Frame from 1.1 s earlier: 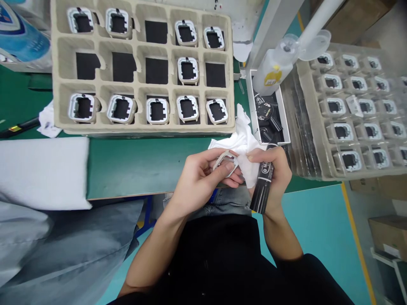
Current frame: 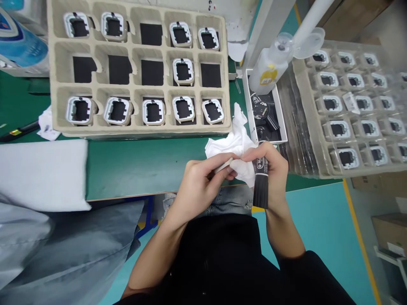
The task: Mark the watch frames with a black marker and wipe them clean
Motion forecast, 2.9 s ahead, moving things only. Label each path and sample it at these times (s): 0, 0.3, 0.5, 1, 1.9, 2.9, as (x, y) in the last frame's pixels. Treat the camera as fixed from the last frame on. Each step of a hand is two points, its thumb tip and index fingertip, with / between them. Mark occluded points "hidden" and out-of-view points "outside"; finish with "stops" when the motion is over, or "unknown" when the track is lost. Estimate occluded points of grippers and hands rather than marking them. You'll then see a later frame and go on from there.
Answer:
white square watch frame: (224, 166) (218, 163) (214, 161) (213, 160) (211, 157) (209, 156)
black marker pen: (261, 176) (274, 174) (275, 176) (275, 177) (271, 176) (273, 170)
left hand: (235, 165)/(242, 160) (232, 160)/(231, 155) (227, 159)/(225, 153) (226, 156)/(225, 152) (224, 151)/(220, 147) (221, 149)/(212, 147)
right hand: (231, 166)/(243, 164) (241, 162)/(254, 161) (243, 161)/(257, 161) (246, 161)/(256, 162) (247, 161)/(257, 158) (249, 157)/(269, 155)

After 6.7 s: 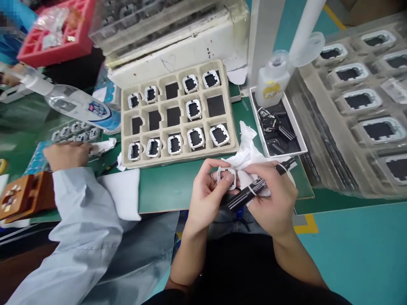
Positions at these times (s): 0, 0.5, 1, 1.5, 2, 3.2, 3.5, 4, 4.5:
white square watch frame: (226, 178) (228, 179) (230, 181) (229, 180) (228, 184) (230, 181) (228, 180) (227, 184) (227, 186)
black marker pen: (258, 186) (260, 190) (257, 188) (262, 192) (262, 193) (264, 196) (266, 198) (269, 204) (273, 208)
left hand: (233, 174)/(228, 169) (237, 175)/(232, 170) (240, 176)/(232, 172) (240, 176)/(231, 172) (236, 177)/(230, 173) (238, 180)/(232, 174) (237, 181)/(231, 175) (236, 184)/(230, 176) (232, 189)/(229, 179)
right hand: (242, 178)/(243, 172) (238, 183)/(240, 176) (246, 178)/(238, 174) (241, 184)/(241, 177) (237, 186)/(241, 178) (241, 185)/(241, 180) (242, 184)/(243, 182) (251, 186)/(244, 187) (253, 192)/(247, 189)

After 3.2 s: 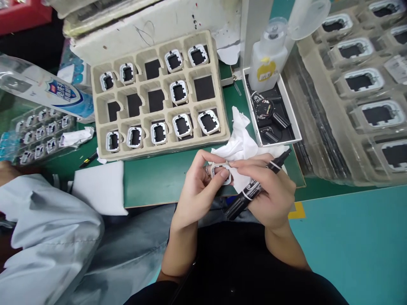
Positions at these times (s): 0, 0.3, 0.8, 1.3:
black marker pen: (256, 186) (259, 188) (261, 196) (265, 200)
left hand: (229, 170)/(222, 164) (228, 171)/(222, 165) (226, 175)/(221, 166) (222, 180)/(220, 169)
right hand: (233, 175)/(232, 170) (234, 175)/(234, 173) (243, 177)/(235, 178) (244, 183)/(237, 181)

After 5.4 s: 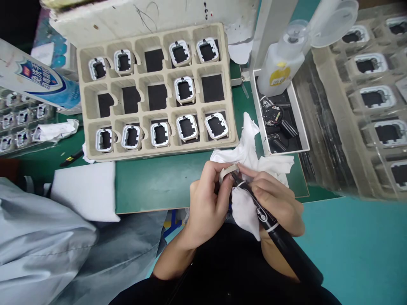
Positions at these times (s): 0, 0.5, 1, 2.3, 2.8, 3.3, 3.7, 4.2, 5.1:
white square watch frame: (229, 174) (228, 173) (223, 174) (222, 178) (224, 176) (219, 177) (212, 171) (181, 177) (153, 181)
black marker pen: (275, 229) (277, 227) (281, 233) (284, 234) (286, 220) (287, 203) (264, 204) (338, 243) (352, 190)
white wiping cloth: (248, 165) (249, 162) (250, 168) (251, 165) (251, 168) (250, 171) (243, 169) (249, 176) (242, 171)
left hand: (230, 177)/(232, 171) (230, 174)/(231, 173) (234, 175)/(229, 175) (232, 171)/(228, 170) (233, 172)/(230, 170) (228, 173)/(225, 168) (222, 170)/(216, 169) (187, 174)/(182, 173) (157, 176)/(153, 180)
right hand: (248, 188)/(243, 210) (250, 184)/(248, 212) (237, 187)/(237, 210) (237, 197)/(235, 202) unknown

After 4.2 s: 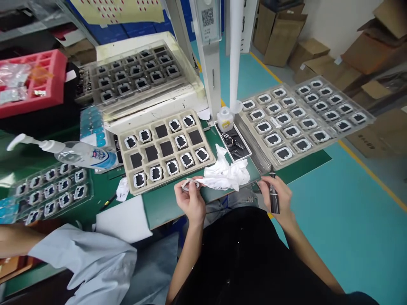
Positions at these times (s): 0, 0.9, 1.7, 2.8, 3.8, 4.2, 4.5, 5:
white square watch frame: (189, 185) (172, 195) (177, 193) (177, 194) (234, 157) (226, 161) (222, 164) (218, 175)
black marker pen: (273, 192) (262, 165) (231, 119) (243, 113) (277, 157) (263, 170) (259, 171) (266, 165)
white wiping cloth: (224, 174) (219, 172) (221, 156) (222, 153) (242, 148) (239, 151) (235, 151) (235, 156)
left hand: (192, 181)/(188, 184) (175, 190)/(171, 195) (180, 190)/(178, 195) (181, 191)/(179, 194) (238, 159)/(236, 157) (230, 160)/(227, 162) (227, 163)/(223, 165) (223, 173)/(220, 175)
right hand: (261, 183)/(260, 178) (254, 157)/(249, 152) (225, 120)/(222, 111) (238, 113)/(232, 110) (252, 152)/(258, 150) (246, 164)/(252, 161) (244, 164)/(250, 159) (254, 156)/(257, 151)

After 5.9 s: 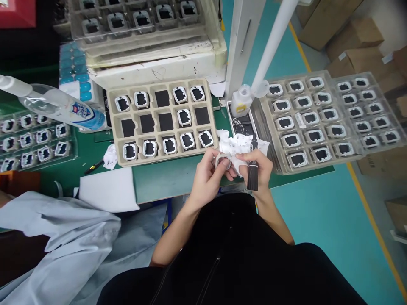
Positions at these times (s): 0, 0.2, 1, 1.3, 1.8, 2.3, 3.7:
white square watch frame: (223, 161) (222, 162) (223, 164) (225, 166) (224, 170) (224, 175) (202, 184)
black marker pen: (253, 168) (252, 168) (257, 166) (261, 171) (249, 173) (269, 175) (249, 169)
white wiping cloth: (235, 149) (234, 149) (235, 152) (236, 154) (237, 154) (239, 160) (232, 158)
left hand: (231, 159)/(225, 164) (229, 162)/(227, 165) (230, 165)/(229, 168) (229, 168)/(230, 168) (225, 171)/(231, 173) (229, 176)/(230, 176) (211, 174)/(200, 182)
right hand: (236, 159)/(236, 160) (235, 160)/(236, 161) (240, 162)/(239, 161) (243, 166)/(242, 164) (229, 172)/(231, 171) (251, 175)/(250, 171) (238, 161)/(242, 161)

